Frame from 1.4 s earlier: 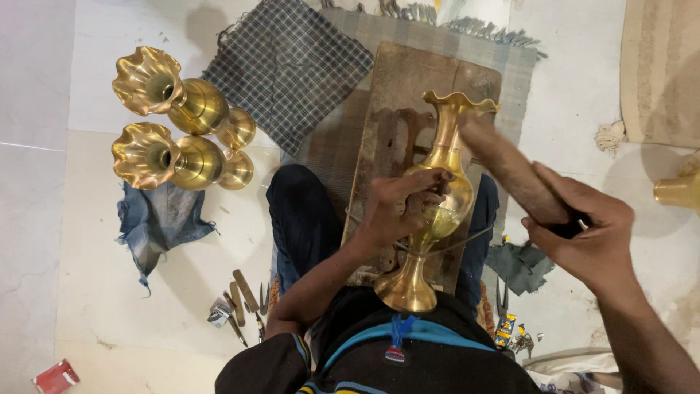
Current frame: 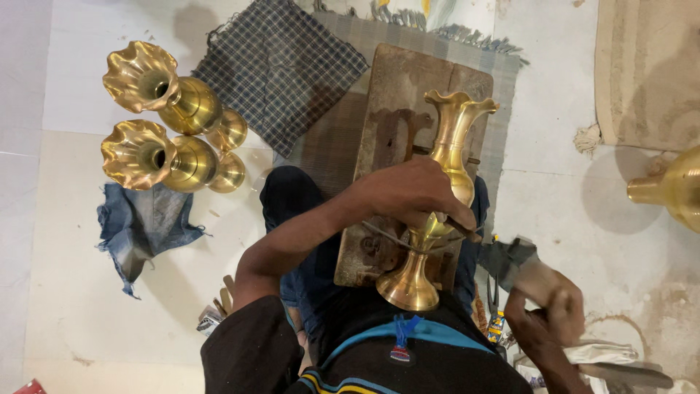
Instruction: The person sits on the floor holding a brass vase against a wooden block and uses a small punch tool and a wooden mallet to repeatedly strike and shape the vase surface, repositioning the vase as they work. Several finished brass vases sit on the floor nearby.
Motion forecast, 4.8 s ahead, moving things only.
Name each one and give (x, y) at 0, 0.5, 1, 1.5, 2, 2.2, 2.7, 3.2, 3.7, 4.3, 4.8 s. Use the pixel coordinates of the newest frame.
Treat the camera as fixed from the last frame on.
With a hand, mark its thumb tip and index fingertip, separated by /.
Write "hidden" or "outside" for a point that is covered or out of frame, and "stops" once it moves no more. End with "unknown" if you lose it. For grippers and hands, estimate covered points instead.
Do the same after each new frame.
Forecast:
wooden mallet stick: (540, 285) (573, 233) (515, 181) (505, 167) (525, 159) (525, 177) (530, 222) (514, 253) (528, 214) (534, 176) (528, 179)
small metal punch: (460, 228) (446, 197) (419, 193) (426, 185) (433, 185) (431, 191) (423, 198) (441, 216) (410, 194) (394, 193) (389, 198)
brass vase with fluted rim: (441, 197) (439, 199) (436, 202) (434, 199) (431, 197) (428, 199) (425, 202) stops
left hand: (437, 218)/(474, 227) (428, 204)/(463, 188) (421, 216)/(431, 173) (421, 189)/(431, 176) (419, 211)/(435, 171) (424, 210)/(440, 177) (421, 213)/(437, 189) (419, 214)/(450, 207) (412, 188)/(431, 172) (398, 192)/(411, 183) (397, 190)/(409, 183)
right hand: (523, 276)/(543, 257) (542, 251)/(565, 227) (569, 224)/(520, 170) (537, 206)/(497, 145) (547, 201)/(536, 130) (542, 215)/(536, 147) (532, 252)/(521, 204) (518, 260)/(533, 243) (531, 240)/(513, 194) (548, 203)/(475, 155) (536, 208)/(459, 162)

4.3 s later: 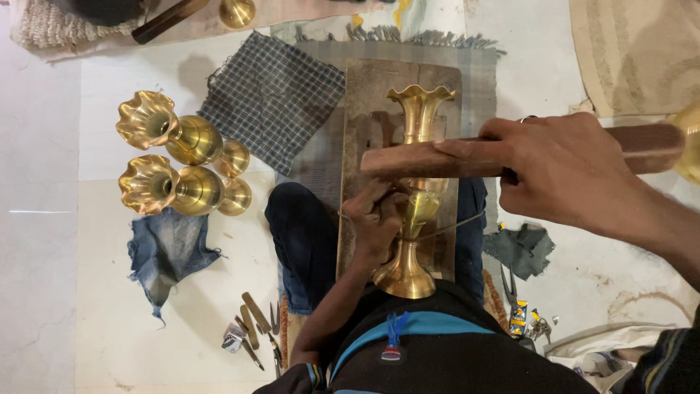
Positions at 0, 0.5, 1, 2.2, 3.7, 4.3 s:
wooden mallet stick: (514, 155) (508, 159) (488, 162) (507, 206) (492, 232) (489, 254)
small metal punch: (387, 193) (383, 198) (398, 191) (393, 203) (418, 204) (435, 204)
left hand: (391, 192)/(402, 181) (390, 189)/(399, 181) (397, 204)/(402, 181) (397, 209)/(410, 183) (419, 228)/(431, 196) (427, 210)/(449, 199)
right hand: (533, 179)/(455, 144) (522, 186)/(440, 153) (503, 191)/(460, 134) (512, 233)/(484, 189) (505, 253)/(503, 218) (471, 256)/(503, 222)

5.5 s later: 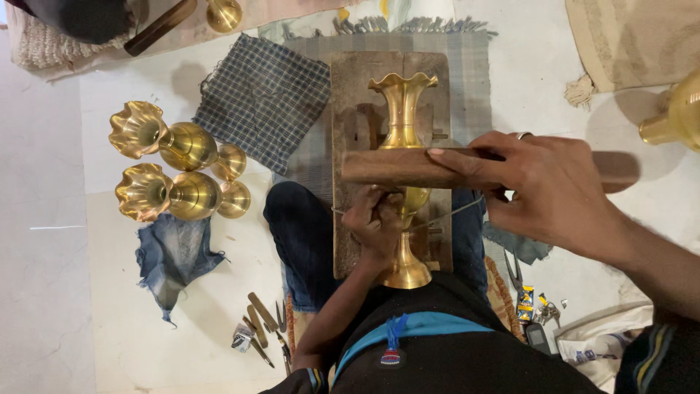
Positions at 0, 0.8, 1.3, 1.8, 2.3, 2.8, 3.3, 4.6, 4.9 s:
wooden mallet stick: (487, 170) (502, 181) (490, 246) (451, 264) (477, 227) (475, 217) (502, 241) (498, 162) (503, 146)
small metal punch: (383, 199) (384, 208) (400, 177) (350, 181) (437, 139) (448, 179) (448, 197) (421, 155) (394, 165)
brass vase with fluted rim: (405, 184) (401, 182) (402, 181) (400, 182) (400, 182) (395, 190) (393, 192) (398, 189) (402, 190)
left hand: (382, 193)/(388, 177) (409, 202)/(401, 185) (400, 172)/(409, 165) (365, 189)/(359, 172) (429, 154)/(456, 127) (425, 183)/(459, 177) (420, 198)/(458, 201) (401, 185)/(424, 151) (394, 192)/(400, 152)
right hand: (489, 197)/(435, 150) (503, 208)/(457, 174) (484, 252)/(505, 220) (435, 267)/(445, 241) (436, 225)/(447, 217) (455, 232)/(473, 201) (473, 253)/(494, 229) (523, 199)/(502, 142) (521, 171)/(480, 118)

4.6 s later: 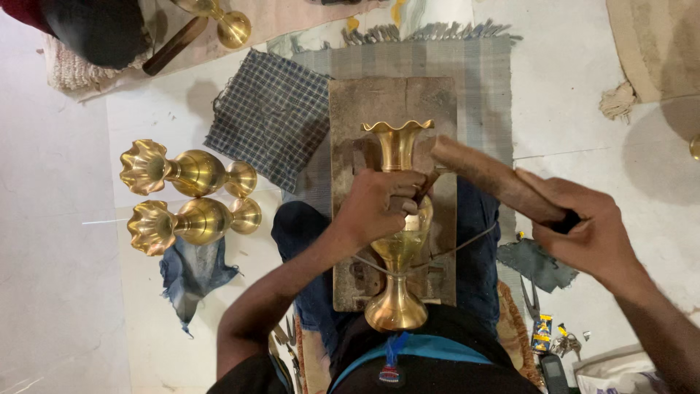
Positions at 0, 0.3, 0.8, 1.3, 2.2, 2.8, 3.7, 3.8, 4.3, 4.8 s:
wooden mallet stick: (512, 189) (516, 177) (501, 170) (504, 175) (507, 196) (492, 220) (535, 203) (507, 213) (522, 181) (489, 165)
small metal punch: (427, 184) (398, 193) (382, 215) (395, 198) (408, 202) (438, 201) (433, 197) (429, 194) (390, 202) (379, 221)
left hand: (405, 215)/(429, 179) (398, 221)/(404, 181) (388, 227)/(390, 200) (394, 234)/(392, 190) (395, 234)/(409, 192) (405, 208)/(444, 194) (407, 211)/(434, 193) (404, 217)/(432, 190) (390, 225)/(400, 199) (392, 226)/(397, 207)
right hand: (539, 231)/(517, 170) (535, 204)/(491, 145) (538, 201)/(464, 160) (541, 205)/(499, 149) (536, 234)/(505, 178) (492, 267)/(503, 216) (526, 249)/(541, 200) (530, 254)/(525, 201) (539, 211)/(497, 160) (514, 192)/(439, 149)

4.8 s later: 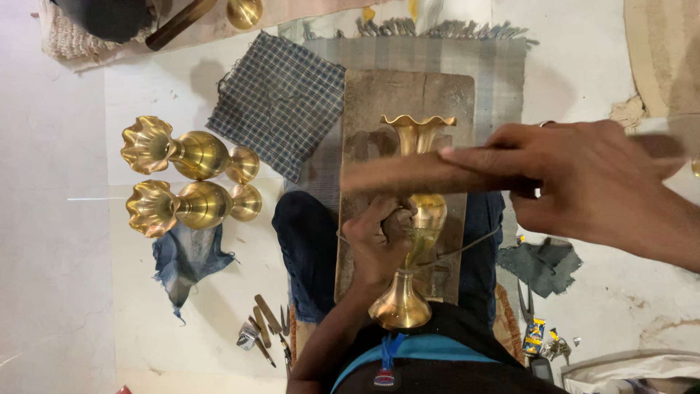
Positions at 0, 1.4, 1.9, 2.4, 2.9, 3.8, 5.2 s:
wooden mallet stick: (503, 167) (515, 193) (524, 241) (511, 273) (513, 285) (528, 220) (478, 150)
small metal punch: (385, 217) (428, 196) (447, 209) (451, 229) (456, 220) (437, 197) (400, 196)
left hand: (397, 222)/(405, 204) (403, 233)/(424, 194) (418, 223)/(450, 209) (429, 226)/(457, 224) (441, 225)/(468, 220) (416, 203)/(454, 189) (407, 210)/(411, 190)
right hand: (525, 196)/(453, 147) (542, 238)/(524, 164) (541, 277)/(548, 229) (513, 310)/(536, 274) (505, 290)/(537, 274) (548, 259)/(544, 207) (498, 173)/(433, 113)

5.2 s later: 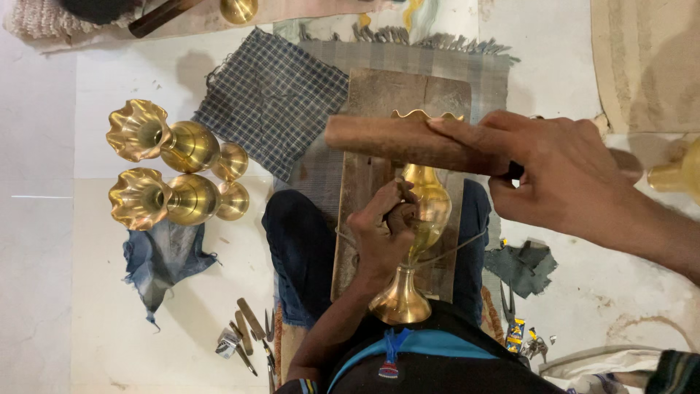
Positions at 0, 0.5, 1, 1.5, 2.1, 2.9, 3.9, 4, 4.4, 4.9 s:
wooden mallet stick: (481, 150) (491, 165) (500, 178) (525, 194) (496, 276) (504, 196) (519, 162) (499, 148) (513, 150) (487, 159)
small metal punch: (398, 195) (389, 213) (401, 208) (434, 204) (445, 238) (417, 190) (393, 207) (403, 194) (399, 197) (401, 200)
left hand: (405, 210)/(409, 189) (398, 206)/(405, 203) (404, 207)/(418, 201) (418, 225)/(440, 196) (426, 233)/(456, 236) (412, 193)/(424, 178) (402, 198)/(408, 187) (401, 201)/(408, 185) (401, 206)/(405, 201) (402, 202)/(402, 189)
right hand: (498, 172)/(440, 112) (502, 191)/(436, 147) (514, 203)/(460, 163) (539, 235)/(551, 173) (506, 298)/(523, 276) (511, 238)/(528, 189) (539, 196)/(462, 163) (508, 171)/(439, 123) (521, 179)/(451, 141) (505, 186)/(440, 137)

